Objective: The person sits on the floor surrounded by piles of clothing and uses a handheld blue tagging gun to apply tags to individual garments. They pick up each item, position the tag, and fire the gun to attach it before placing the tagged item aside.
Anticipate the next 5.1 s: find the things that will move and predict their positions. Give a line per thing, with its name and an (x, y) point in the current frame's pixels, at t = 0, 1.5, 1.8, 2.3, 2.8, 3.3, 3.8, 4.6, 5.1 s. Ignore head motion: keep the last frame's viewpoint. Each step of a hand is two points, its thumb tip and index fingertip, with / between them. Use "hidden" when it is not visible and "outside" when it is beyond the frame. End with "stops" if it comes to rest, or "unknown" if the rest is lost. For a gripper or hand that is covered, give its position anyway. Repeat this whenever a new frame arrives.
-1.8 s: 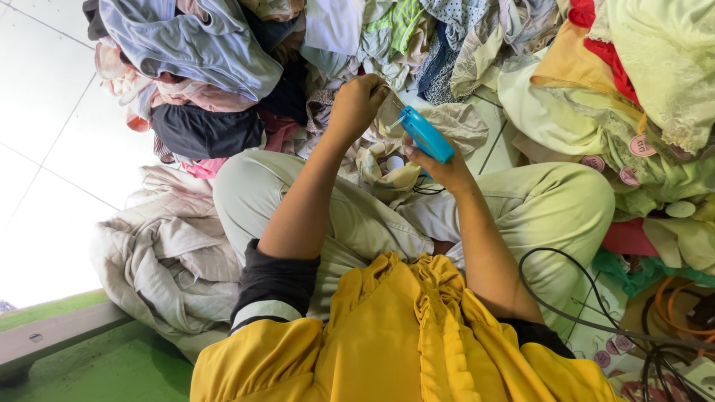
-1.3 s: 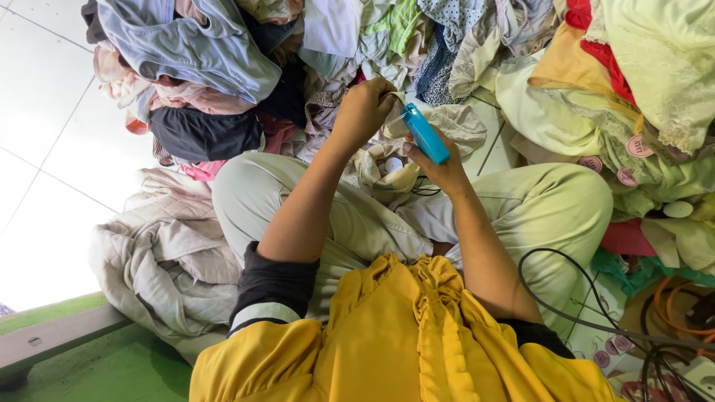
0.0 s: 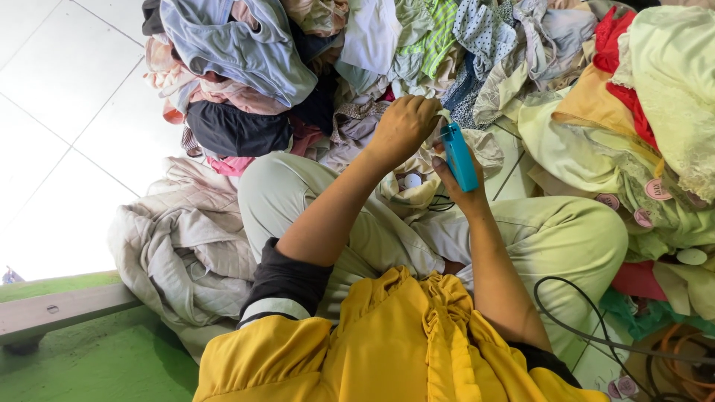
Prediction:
blue tagging gun: (459, 157) (488, 151) (488, 148) (482, 148) (464, 156) (453, 157) (456, 155) (463, 152) (463, 152)
cream underwear: (475, 151) (452, 135) (451, 132) (449, 131) (442, 141) (476, 151) (478, 150) (486, 150) (488, 150)
round pink tag: hidden hidden hidden hidden (433, 111) (444, 108) (447, 109) (447, 115) (450, 121)
left hand: (440, 117)/(434, 110) (424, 128)/(417, 126) (398, 169)/(403, 168) (407, 173)/(409, 176) (420, 112)/(422, 108) (435, 112)/(432, 113) (438, 115)/(437, 114) (433, 129)/(441, 112) (442, 125)/(445, 117)
right hand: (434, 159)/(438, 148) (465, 148)/(492, 129) (467, 146)/(500, 124) (461, 146)/(480, 125) (445, 154)/(459, 131) (436, 157)/(443, 139) (438, 158)/(445, 143) (442, 159)/(441, 148) (442, 157)/(439, 158)

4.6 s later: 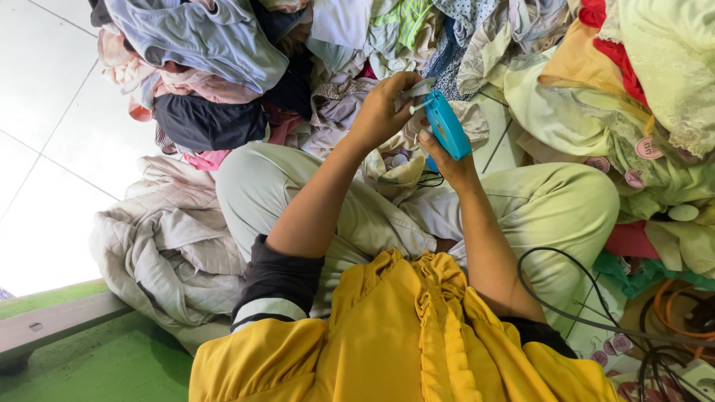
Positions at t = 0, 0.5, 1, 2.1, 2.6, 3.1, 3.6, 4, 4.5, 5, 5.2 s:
blue tagging gun: (446, 125) (445, 125) (451, 126) (437, 124) (472, 112) (460, 132) (442, 124) (454, 131) (464, 131) (475, 114) (481, 105)
cream underwear: (467, 121) (468, 121) (477, 123) (460, 121) (397, 109) (408, 62) (691, 55) stops
lime green striped underwear: (409, 20) (409, 20) (409, 20) (409, 20) (409, 20) (409, 20) (409, 20) (409, 20) outside hidden hidden
round pink tag: (421, 87) (425, 93) (438, 91) hidden hidden hidden (709, 128) stops
left hand: (412, 102)/(419, 84) (421, 98)/(424, 89) (423, 101)/(431, 87) (394, 89)/(392, 82) (358, 72)/(355, 66) (406, 10)/outside (573, 126)/(615, 109) (389, 70)/(412, 46) (404, 31)/outside outside (440, 20)/(444, 6)
right hand: (424, 134)/(423, 122) (423, 132)/(421, 133) (427, 126)/(429, 131) (419, 134)/(422, 142) (448, 114)/(443, 122) (437, 128)/(436, 134) (425, 134)/(425, 139) (429, 133)/(427, 138) (441, 135)/(439, 140) (459, 106)/(448, 101) (461, 114)/(443, 100)

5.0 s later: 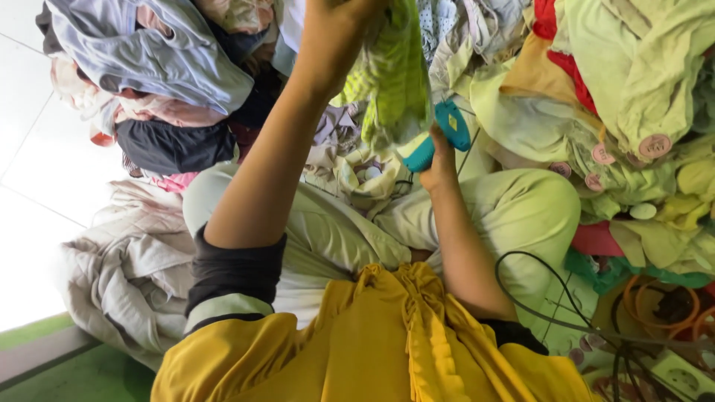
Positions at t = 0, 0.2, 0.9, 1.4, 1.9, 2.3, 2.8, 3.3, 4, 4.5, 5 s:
blue tagging gun: (449, 127) (453, 120) (451, 140) (524, 125) (470, 119) (492, 115) (526, 111) (523, 111) (410, 132) stops
lime green striped underwear: hidden (406, 144) (390, 141) (424, 107) (429, 118) (419, 121) (401, 120) (396, 126) (366, 129) (370, 130) (389, 129)
left hand: outside/(364, 4) (406, 48)/(409, 34) (362, 102)/(378, 86) (346, 131)/(359, 138) (414, 134)/(408, 128) (359, 82)/(361, 79) (340, 79)/(344, 75) (357, 90)/(349, 101) (367, 91)/(360, 106) (371, 94)/(357, 104) (387, 101)/(386, 94)
right hand: (433, 121)/(423, 116) (434, 130)/(417, 116) (430, 144)/(436, 135) (495, 125)/(506, 119) (456, 122)/(466, 113) (494, 118)/(507, 109) (493, 123)/(512, 113) (479, 134)/(501, 120) (393, 148)/(389, 139) (396, 148)/(396, 137) (397, 145)/(404, 129)

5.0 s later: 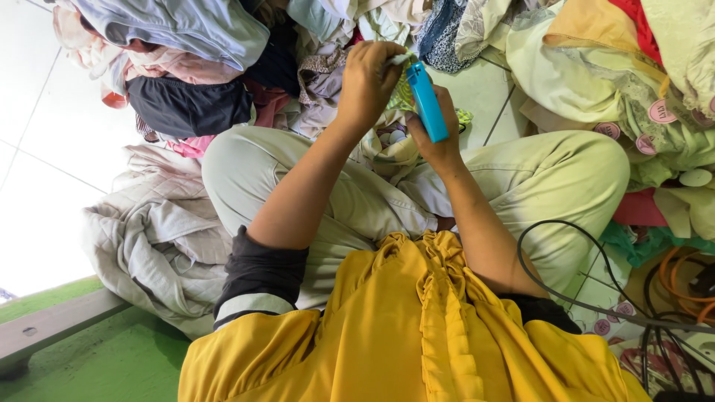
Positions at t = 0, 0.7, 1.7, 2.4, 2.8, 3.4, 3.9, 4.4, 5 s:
blue tagging gun: (427, 102) (447, 102) (457, 95) (429, 108) (432, 105) (440, 100) (448, 104) (442, 96) (488, 78)
lime green striped underwear: (402, 92) (417, 91) (421, 91) (395, 113) (399, 110) (408, 103) (417, 104) (406, 101) (375, 85)
round pink tag: hidden hidden hidden (406, 56) (412, 62) (410, 68) (419, 74) (406, 64) hidden
left hand: (399, 62)/(399, 54) (403, 76)/(407, 65) (387, 109)/(393, 113) (399, 62)/(399, 60) (403, 70)/(403, 70) (399, 86)/(410, 61) (407, 87)/(416, 70) (396, 73)/(402, 58) (334, 49)/(339, 42)
right hand: (410, 113)/(418, 95) (435, 103)/(444, 89) (444, 97)/(454, 83) (423, 110)/(429, 99) (421, 114)/(429, 96) (418, 112)/(417, 101) (428, 107)/(431, 103) (420, 107)/(422, 111) (460, 82)/(457, 92)

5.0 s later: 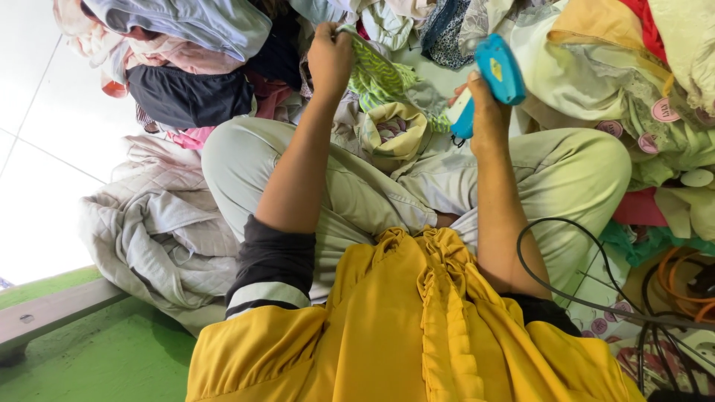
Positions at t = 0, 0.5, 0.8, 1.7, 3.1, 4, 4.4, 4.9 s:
blue tagging gun: (497, 73) (399, 136) (406, 125) (430, 87) (502, 79) (520, 68) (576, 63) (538, 62)
lime green striped underwear: (382, 78) (385, 78) outside outside stops
pale greenish-white underwear: hidden hidden outside outside outside (459, 55) (445, 42) (432, 46)
left hand: (341, 41)/(345, 34) (329, 14)/(338, 13) outside (325, 23)/(325, 4) (450, 39)/(475, 2) (425, 46)/(417, 41) (378, 5)/(372, 1) (392, 69)/(367, 46)
right hand: (468, 76)/(464, 86) (408, 163)/(395, 132) (397, 133)/(401, 108) (422, 115)/(436, 96) (469, 80)/(466, 71) (498, 89)/(480, 55) (548, 82)/(539, 39) (503, 70)/(506, 46)

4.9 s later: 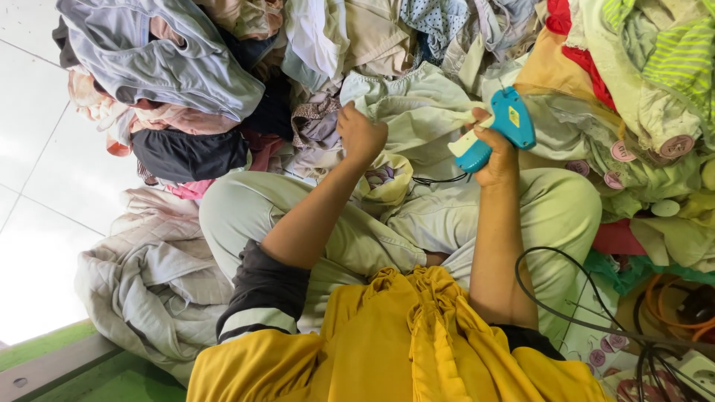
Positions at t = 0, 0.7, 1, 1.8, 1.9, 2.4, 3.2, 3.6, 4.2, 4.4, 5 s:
blue tagging gun: (506, 122) (540, 124) (543, 116) (483, 112) (479, 110) (405, 139) stops
left hand: (377, 125)/(354, 106) (352, 70)/(351, 79) (296, 41)/(299, 50) (346, 92)/(346, 93) (353, 90)/(353, 89) (372, 82)/(369, 81) (377, 93)/(377, 85) (376, 91)/(380, 80) (371, 96)/(381, 81) (364, 96)/(376, 87) (374, 98)/(374, 102)
right hand: (476, 129)/(477, 108) (525, 147)/(522, 106) (527, 137)/(525, 100) (476, 134)/(478, 125) (473, 131)/(480, 129) (389, 153)/(388, 137) (392, 150)/(393, 130) stops

